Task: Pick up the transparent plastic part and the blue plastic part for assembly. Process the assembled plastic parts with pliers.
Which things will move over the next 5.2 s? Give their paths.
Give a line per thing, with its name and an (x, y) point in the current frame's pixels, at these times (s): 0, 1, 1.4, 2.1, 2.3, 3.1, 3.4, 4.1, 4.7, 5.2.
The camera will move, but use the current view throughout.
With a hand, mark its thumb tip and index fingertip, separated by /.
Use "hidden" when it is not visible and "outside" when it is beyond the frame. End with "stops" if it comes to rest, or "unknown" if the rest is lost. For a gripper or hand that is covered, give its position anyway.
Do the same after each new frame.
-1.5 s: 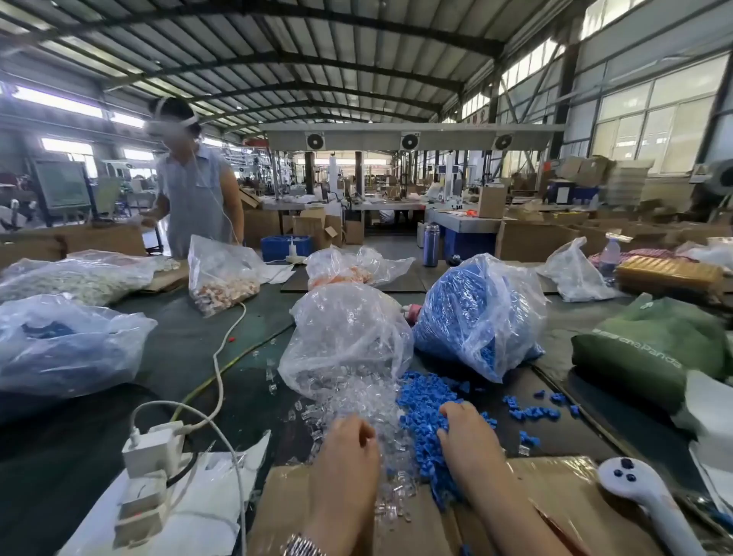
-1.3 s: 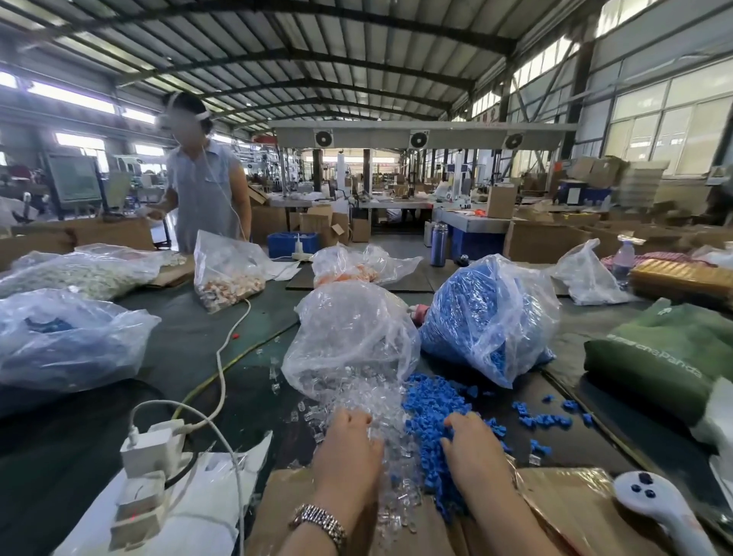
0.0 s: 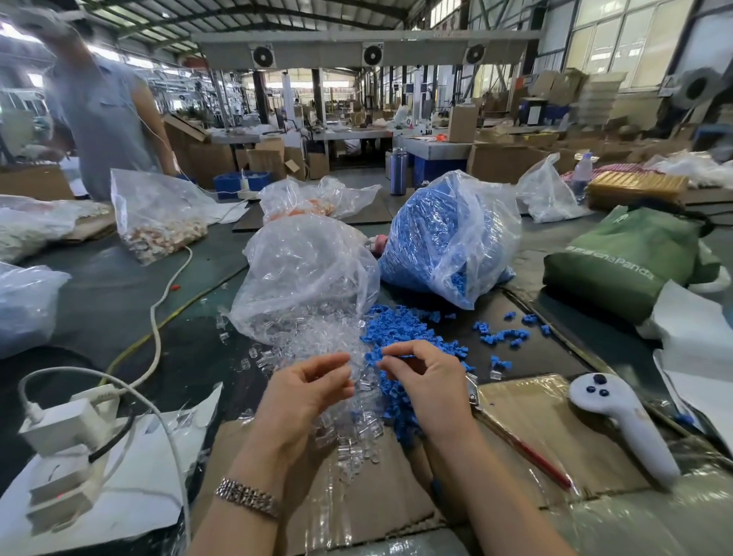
pliers with red and taped handles: (510, 433) (510, 433) (510, 433) (463, 391) (462, 390) (464, 353) (396, 383) (366, 386) (365, 380) (363, 380)
small blue plastic part: (377, 357) (368, 362) (367, 367) (355, 357) (350, 353) (350, 347) (337, 338) (317, 329) (339, 344) (340, 349)
small transparent plastic part: hidden (362, 365) (360, 365) (349, 355) (345, 352) hidden hidden hidden hidden hidden
left hand: (347, 374)/(348, 360) (362, 378)/(359, 363) (363, 379)/(364, 359) (351, 372)/(357, 353) (349, 369)/(354, 350) (355, 362)/(357, 346) (350, 351)/(349, 329) (324, 347)/(324, 326) (337, 357)/(340, 339) (339, 358)/(342, 340)
right hand: (384, 359)/(384, 351) (374, 361)/(375, 351) (372, 367)/(372, 357) (443, 414)/(476, 383) (442, 420)/(474, 383) (444, 358)/(468, 350) (381, 349)/(372, 368) (348, 387)/(336, 408) (348, 388)/(344, 413) (341, 386)/(347, 425)

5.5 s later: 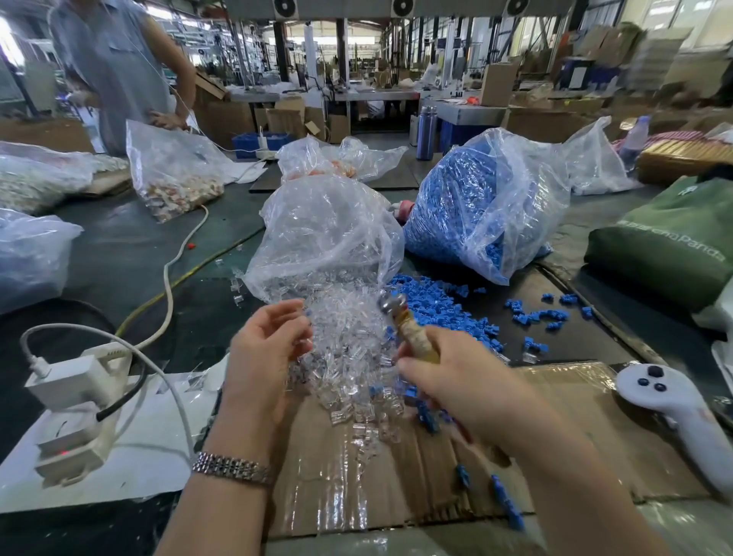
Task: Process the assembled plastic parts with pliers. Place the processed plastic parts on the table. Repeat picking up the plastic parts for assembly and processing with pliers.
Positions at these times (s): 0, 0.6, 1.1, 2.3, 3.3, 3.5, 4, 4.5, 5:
pliers with red and taped handles: (412, 332) (427, 314) (421, 317) (452, 288) (422, 309) (444, 292) (398, 349) (397, 344) (430, 326)
small blue plastic part: (291, 337) (181, 361) stops
small blue plastic part: hidden hidden hidden hidden (397, 341) (380, 316) (371, 310) (374, 317) (301, 305)
small transparent plastic part: hidden hidden hidden (374, 324) (389, 346) hidden hidden hidden hidden
left hand: (308, 321)/(307, 310) (346, 351)/(344, 345) (355, 349)/(356, 348) (374, 325)/(374, 323) (393, 352)/(398, 339) (377, 331)/(379, 316) (371, 325)/(369, 308) (372, 331)/(371, 314) (307, 316)/(301, 310)
right hand: (393, 366)/(400, 375) (418, 350)/(439, 330) (423, 341)/(434, 329) (412, 320)/(423, 319) (403, 340)/(407, 331) (419, 308)/(427, 334) (376, 356)/(395, 396) (372, 347)/(391, 395) (403, 347)/(427, 371)

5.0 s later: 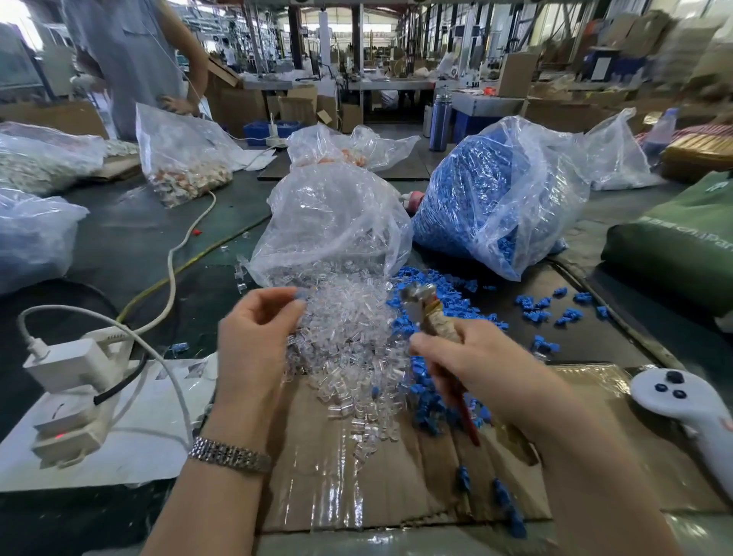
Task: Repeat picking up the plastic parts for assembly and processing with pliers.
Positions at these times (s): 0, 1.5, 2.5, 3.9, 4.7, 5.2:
pliers with red and taped handles: (435, 321) (458, 296) (424, 311) (398, 337) (438, 298) (433, 302)
small blue plastic part: (301, 295) (247, 339) stops
small blue plastic part: hidden hidden (397, 334) (376, 313) (251, 308) (200, 391)
left hand: (308, 306)/(303, 299) (366, 344)/(356, 343) (394, 343)/(400, 331) (371, 324)/(372, 308) (259, 312)/(253, 294) (375, 363)/(369, 345)
right hand: (406, 342)/(430, 368) (432, 316)/(440, 328) (400, 334)/(408, 339) (371, 341)/(392, 395) (427, 338)/(433, 342) (433, 336)/(448, 319)

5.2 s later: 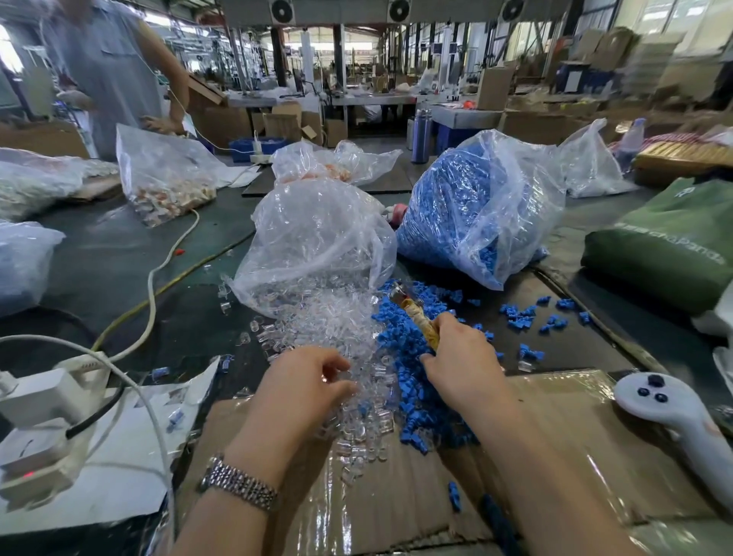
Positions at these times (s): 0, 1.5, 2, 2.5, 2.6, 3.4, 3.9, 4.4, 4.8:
pliers with red and taped handles: (418, 315) (424, 286) (417, 293) (415, 304) (396, 331) (379, 352) (387, 349) (430, 322) (415, 328)
small blue plastic part: hidden (388, 332) (384, 343) (356, 321) (347, 314) (354, 327) (325, 315) (183, 364) (183, 364)
left hand: (361, 380)/(355, 362) (378, 359)/(381, 339) (377, 360)/(381, 337) (353, 341)/(350, 320) (343, 334)/(339, 311) (350, 343)/(345, 320) (323, 329)/(317, 314) (327, 358)/(325, 349) (346, 368)/(342, 359)
right hand: (419, 349)/(433, 332) (395, 330)/(392, 325) (386, 336)/(386, 338) (400, 309)/(383, 351) (389, 335)/(374, 377) (364, 362)/(369, 411) (373, 373)/(382, 402) (432, 352)/(446, 339) (423, 354)/(436, 345)

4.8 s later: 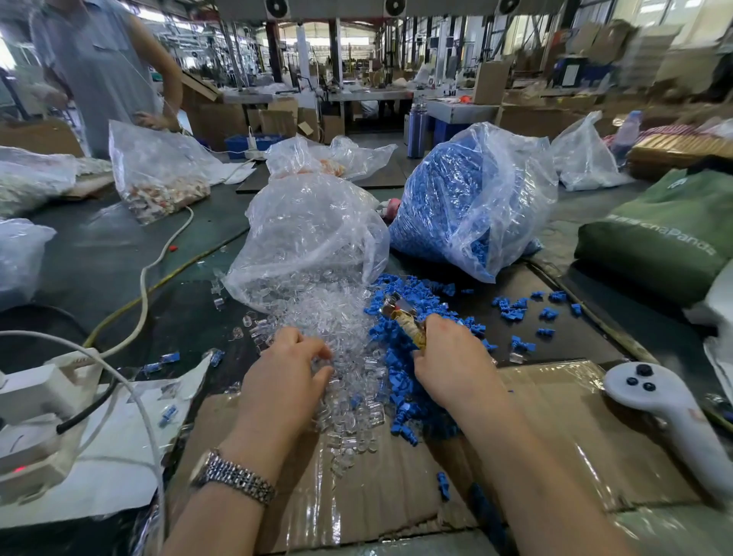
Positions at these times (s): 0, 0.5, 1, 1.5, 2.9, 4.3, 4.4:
pliers with red and taped handles: (405, 321) (403, 312) (424, 284) (402, 289) (401, 306) (383, 337) (416, 316)
small blue plastic part: hidden hidden hidden (370, 327) (339, 312) (289, 306) (240, 311)
small transparent plastic part: hidden hidden (343, 328) (358, 333) hidden hidden hidden
left hand: (337, 361)/(333, 353) (327, 342)/(326, 343) (335, 339)/(341, 325) (352, 338)/(366, 329) (336, 329)/(343, 317) (292, 318)/(292, 312) (240, 316)/(238, 311)
right hand: (414, 347)/(427, 338) (409, 327)/(416, 328) (405, 306)/(404, 317) (378, 316)/(377, 330) (382, 321)/(370, 347) (368, 365)/(374, 382) (399, 344)/(400, 353)

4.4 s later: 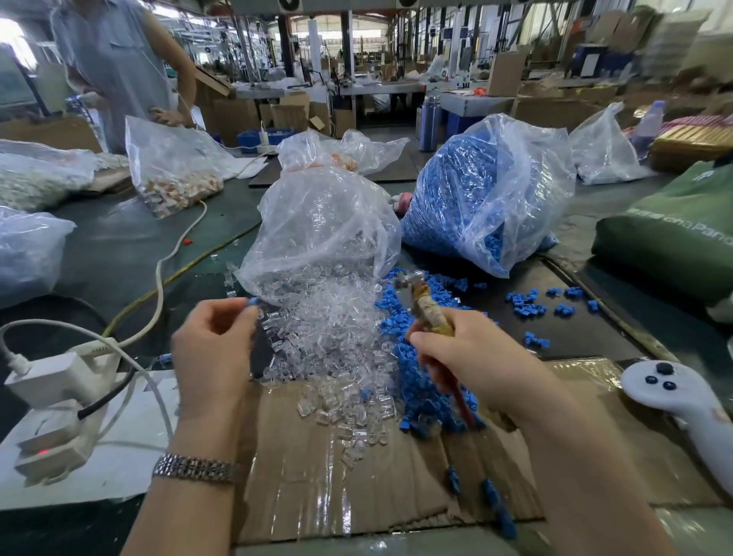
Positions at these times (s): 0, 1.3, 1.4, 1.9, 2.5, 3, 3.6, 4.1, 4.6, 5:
pliers with red and taped handles: (428, 310) (421, 300) (430, 290) (433, 281) (420, 286) (415, 292) (407, 322) (379, 345) (377, 344) (405, 322)
small blue plastic part: (253, 302) (194, 363) stops
small blue plastic part: hidden hidden hidden (393, 323) (384, 335) (384, 340) (347, 304) (354, 311) (350, 319) (274, 302)
small transparent plastic part: hidden hidden (332, 340) (370, 336) (380, 340) (378, 341) hidden hidden hidden hidden
left hand: (252, 308)/(251, 303) (326, 346)/(331, 335) (327, 345)/(332, 335) (365, 344)/(363, 330) (375, 352)/(374, 336) (381, 354)/(385, 338) (343, 319)/(348, 302) (354, 326)/(351, 305) (345, 332)/(350, 315) (280, 312)/(276, 304)
right hand: (410, 338)/(412, 346) (423, 325)/(428, 319) (425, 321)/(430, 318) (400, 324)/(402, 314) (390, 330)/(393, 318) (387, 337)/(392, 327) (388, 333)/(392, 371) (362, 360)/(373, 392) (354, 357)/(376, 404) (395, 360)/(395, 367)

